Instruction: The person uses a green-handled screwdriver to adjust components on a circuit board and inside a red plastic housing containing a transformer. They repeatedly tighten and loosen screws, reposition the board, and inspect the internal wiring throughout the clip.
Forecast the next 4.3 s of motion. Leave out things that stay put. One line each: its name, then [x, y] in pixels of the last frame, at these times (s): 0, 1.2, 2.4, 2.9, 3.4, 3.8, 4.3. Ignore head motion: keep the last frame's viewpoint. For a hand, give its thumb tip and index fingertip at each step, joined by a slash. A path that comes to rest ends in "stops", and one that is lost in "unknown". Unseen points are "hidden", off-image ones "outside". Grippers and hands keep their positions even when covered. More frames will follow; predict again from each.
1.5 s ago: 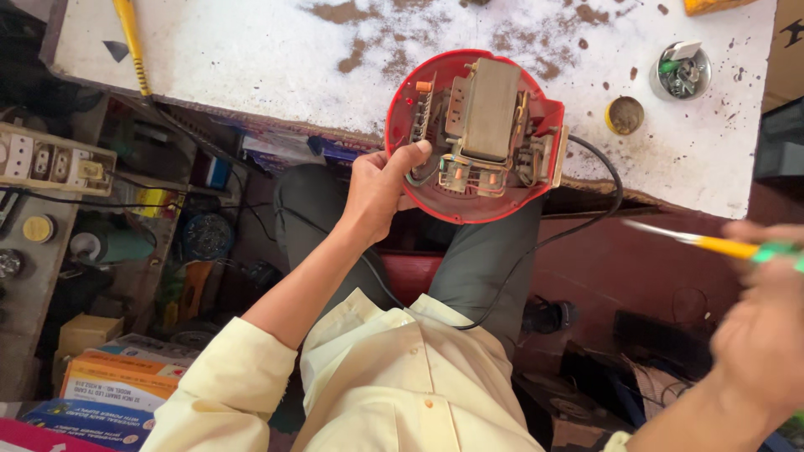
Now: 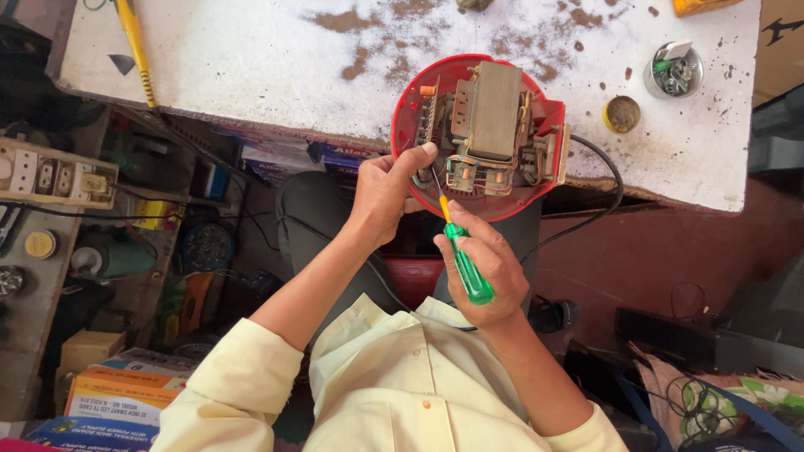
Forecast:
green-handled screwdriver: [457, 241] [459, 235] [702, 241] [657, 158] [657, 153] [667, 156] [712, 186]
red plastic housing with transformer: [477, 137] [478, 138] [462, 142] stops
right hand: [436, 238]/[465, 239] [439, 235]/[466, 234] [693, 234]/[729, 235] [647, 153]/[674, 153] [646, 149]/[673, 148] [656, 151]/[681, 151] [706, 181]/[733, 185]

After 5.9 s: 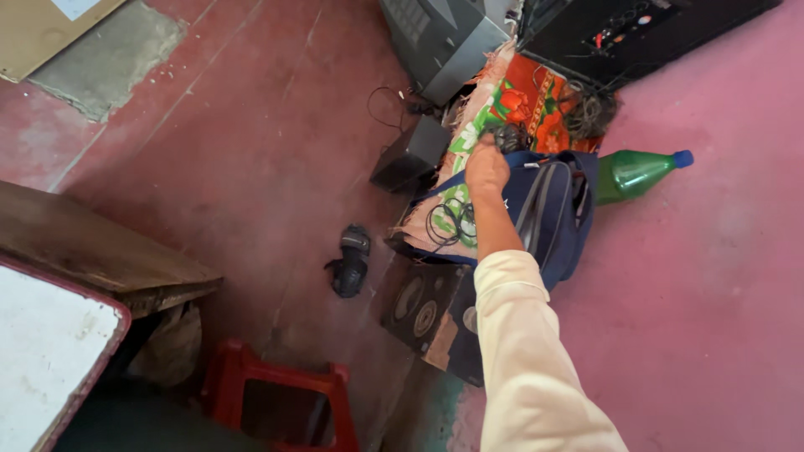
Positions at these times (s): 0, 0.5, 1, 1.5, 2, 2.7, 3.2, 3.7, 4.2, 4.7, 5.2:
green-handled screwdriver: hidden hidden [585, 160] [473, 235] [218, 406] outside outside outside outside outside outside
right hand: [479, 145]/[483, 143] [486, 141]/[497, 142] [522, 158]/[529, 157] [458, 139]/[464, 141] [234, 420]/[239, 385] outside outside outside outside outside outside

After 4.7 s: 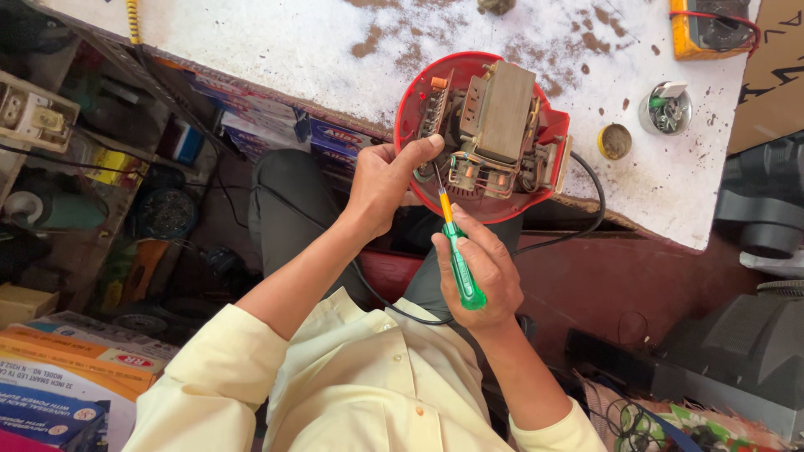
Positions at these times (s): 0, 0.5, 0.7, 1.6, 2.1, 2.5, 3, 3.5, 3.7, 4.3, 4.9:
green-handled screwdriver: [454, 235] [456, 236] [455, 237] [458, 234] [454, 237] [456, 235] [457, 234] [458, 229] [450, 225] [475, 237] [487, 244]
right hand: [434, 238]/[462, 239] [434, 240]/[463, 238] [435, 241]/[465, 239] [437, 236]/[466, 235] [435, 240]/[463, 237] [435, 238]/[465, 236] [435, 236]/[467, 235] [434, 228]/[470, 226] [426, 228]/[459, 223] [451, 238]/[491, 237] [468, 250]/[508, 250]

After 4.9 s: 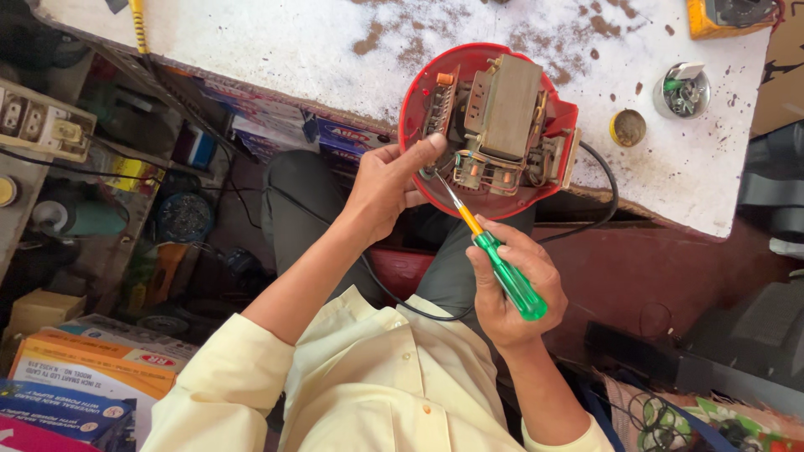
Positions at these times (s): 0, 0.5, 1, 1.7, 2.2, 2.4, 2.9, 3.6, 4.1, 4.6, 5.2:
green-handled screwdriver: [486, 242] [504, 254] [524, 270] [559, 280] [544, 280] [540, 280] [537, 282] [447, 221] [437, 227] [445, 229] [433, 206]
red plastic housing with transformer: [486, 131] [488, 129] [493, 124] [493, 124] [493, 124] [493, 124] [497, 126] [505, 98] stops
left hand: [432, 141]/[441, 149] [410, 132]/[438, 146] [407, 206]/[413, 182] [412, 172]/[416, 147] [445, 174]/[459, 163] [445, 173]/[455, 160] [442, 161]/[442, 157] [445, 137]/[441, 129] [446, 126]/[443, 119] [446, 142]/[458, 121] [453, 133]/[455, 116]
right hand: [468, 249]/[508, 248] [488, 262]/[526, 259] [522, 278]/[560, 271] [574, 281]/[587, 274] [558, 281]/[567, 273] [555, 281]/[562, 274] [550, 282]/[560, 275] [464, 167]/[445, 163] [451, 186]/[447, 164] [458, 192]/[452, 171] [452, 146]/[448, 152]

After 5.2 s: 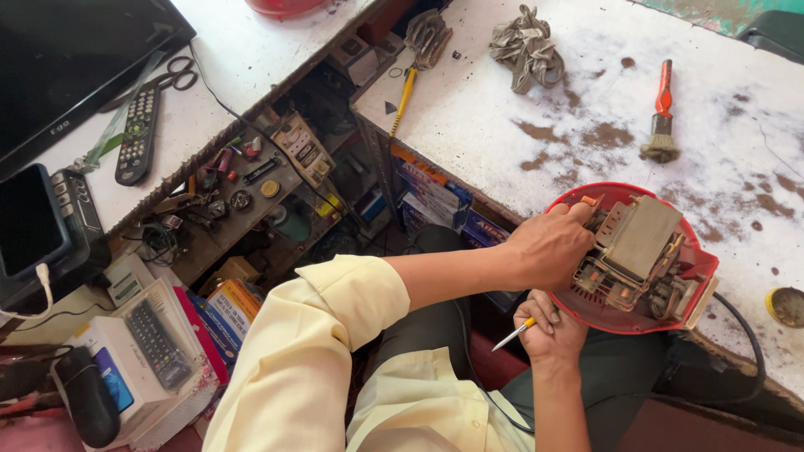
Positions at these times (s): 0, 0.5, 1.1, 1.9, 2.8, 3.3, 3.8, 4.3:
green-handled screwdriver: [534, 320] [528, 317] [532, 306] [534, 307] [528, 305] [532, 305] [533, 305] [525, 304]

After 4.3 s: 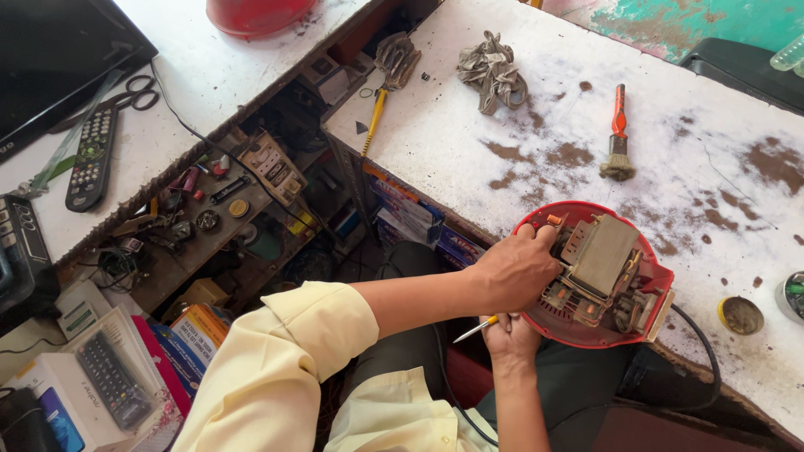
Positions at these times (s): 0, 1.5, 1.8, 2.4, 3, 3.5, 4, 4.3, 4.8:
green-handled screwdriver: [495, 319] [475, 322] [481, 326] hidden hidden hidden hidden [476, 336] hidden
right hand: [531, 283]/[526, 288] [531, 281]/[520, 266] [533, 287]/[528, 299] [539, 289]/[528, 271] stops

